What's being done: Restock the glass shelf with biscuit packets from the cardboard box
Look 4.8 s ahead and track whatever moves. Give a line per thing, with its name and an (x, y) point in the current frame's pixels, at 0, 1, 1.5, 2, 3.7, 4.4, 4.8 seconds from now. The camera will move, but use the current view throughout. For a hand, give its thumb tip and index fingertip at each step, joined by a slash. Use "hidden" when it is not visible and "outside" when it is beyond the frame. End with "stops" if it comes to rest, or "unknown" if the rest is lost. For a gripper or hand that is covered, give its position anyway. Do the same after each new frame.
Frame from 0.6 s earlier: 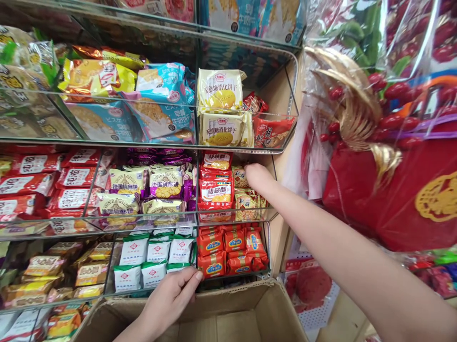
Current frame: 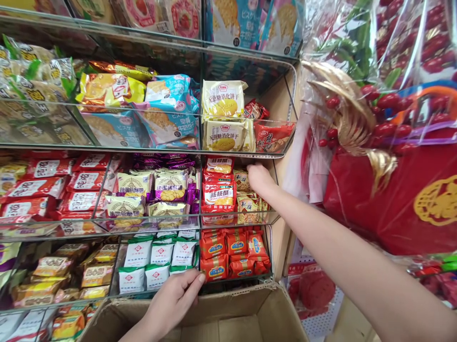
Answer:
small yellow biscuit packet with red edges: hidden hidden hidden hidden outside (214, 279) (255, 180)
left hand: (204, 275)/(195, 299) (204, 278)/(197, 302) (204, 279)/(196, 303) (204, 279)/(195, 302) (200, 274)/(209, 296) (206, 294)/(211, 295) (209, 295)/(207, 295)
right hand: (253, 176)/(248, 175) (261, 174)/(257, 174) (257, 180)/(253, 176) (246, 185)/(248, 183) outside/(181, 340) (214, 292)/(219, 275) (264, 189)/(265, 178)

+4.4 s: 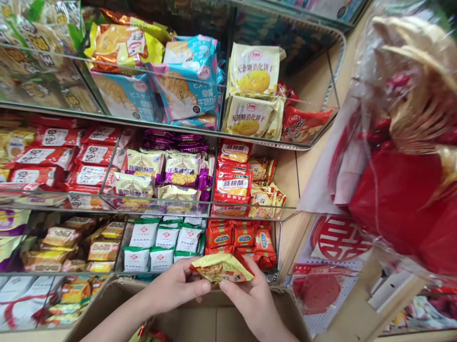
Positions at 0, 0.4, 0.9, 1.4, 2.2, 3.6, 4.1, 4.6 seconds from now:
small yellow biscuit packet with red edges: (221, 268) (274, 170) (256, 170) (253, 169) (254, 171) (263, 172) stops
small yellow biscuit packet with red edges: hidden hidden hidden hidden hidden hidden outside (216, 281)
left hand: (214, 283)/(217, 284) (215, 284)/(213, 283) (213, 283)/(212, 284) (213, 283)/(212, 283) (213, 282)/(212, 283) (215, 289)/(215, 288) (208, 264)/(216, 280) (214, 264)/(216, 273)
right hand: (223, 282)/(227, 265) (286, 180)/(287, 169) (264, 167)/(258, 167) (254, 174)/(251, 161) (255, 171)/(250, 165) unknown

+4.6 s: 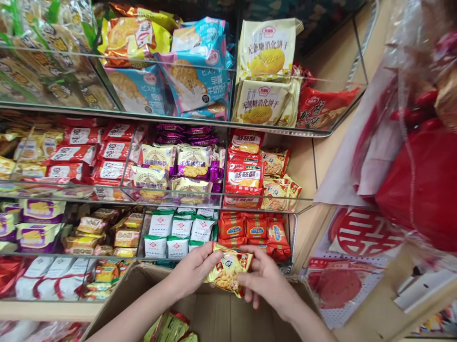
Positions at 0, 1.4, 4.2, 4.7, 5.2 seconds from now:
small yellow biscuit packet with red edges: (228, 269) (268, 162) (275, 161) stops
left hand: (225, 253)/(228, 261) (226, 263)/(225, 271) unknown
right hand: (236, 271)/(237, 256) (276, 169)/(273, 155) unknown

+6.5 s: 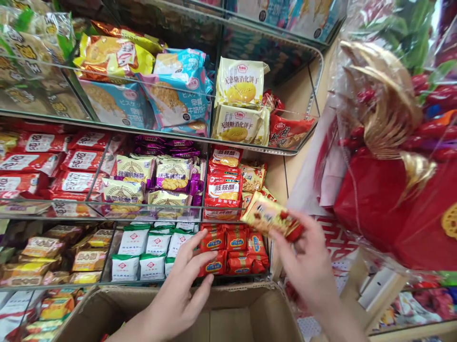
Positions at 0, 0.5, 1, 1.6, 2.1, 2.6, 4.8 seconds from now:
small yellow biscuit packet with red edges: (244, 221) (252, 179) (250, 180) (253, 180) (265, 184) (256, 200) (258, 204)
left hand: (203, 277)/(217, 258) (202, 280)/(217, 277) (203, 280)/(216, 282) (203, 282)/(217, 283) (204, 279)/(218, 271) (204, 281)/(217, 279) (208, 261)/(218, 285)

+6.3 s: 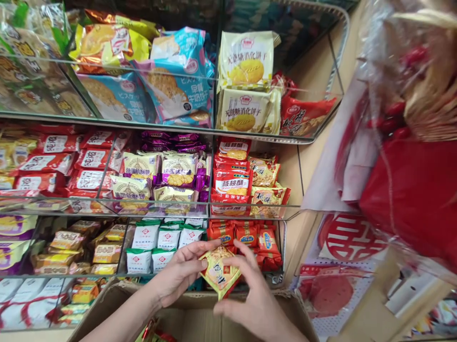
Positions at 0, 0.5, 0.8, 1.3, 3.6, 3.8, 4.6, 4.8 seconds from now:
small yellow biscuit packet with red edges: (221, 270) (221, 268) (223, 273) (225, 285) (260, 170) (266, 173) stops
left hand: (209, 261)/(214, 245) (211, 259)/(219, 245) (216, 260)/(216, 255) (215, 286)/(226, 266) (215, 280)/(222, 269) (219, 285)/(225, 271) (220, 274)/(229, 272) (218, 272)/(231, 273)
right hand: (219, 304)/(224, 266) (240, 282)/(219, 262) (235, 269)/(236, 246) (244, 299)/(227, 274) (270, 165)/(269, 167) unknown

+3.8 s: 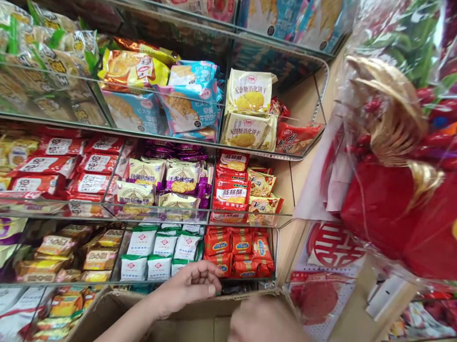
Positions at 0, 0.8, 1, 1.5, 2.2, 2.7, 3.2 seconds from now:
small yellow biscuit packet with red edges: hidden hidden (230, 304) (228, 286) (228, 272) (221, 289) (249, 259)
left hand: (218, 289)/(223, 277) (219, 278)/(226, 277) (218, 276)/(228, 278) (223, 274)/(227, 283) (220, 285)/(224, 269) (219, 275)/(228, 267) (211, 258)/(225, 272)

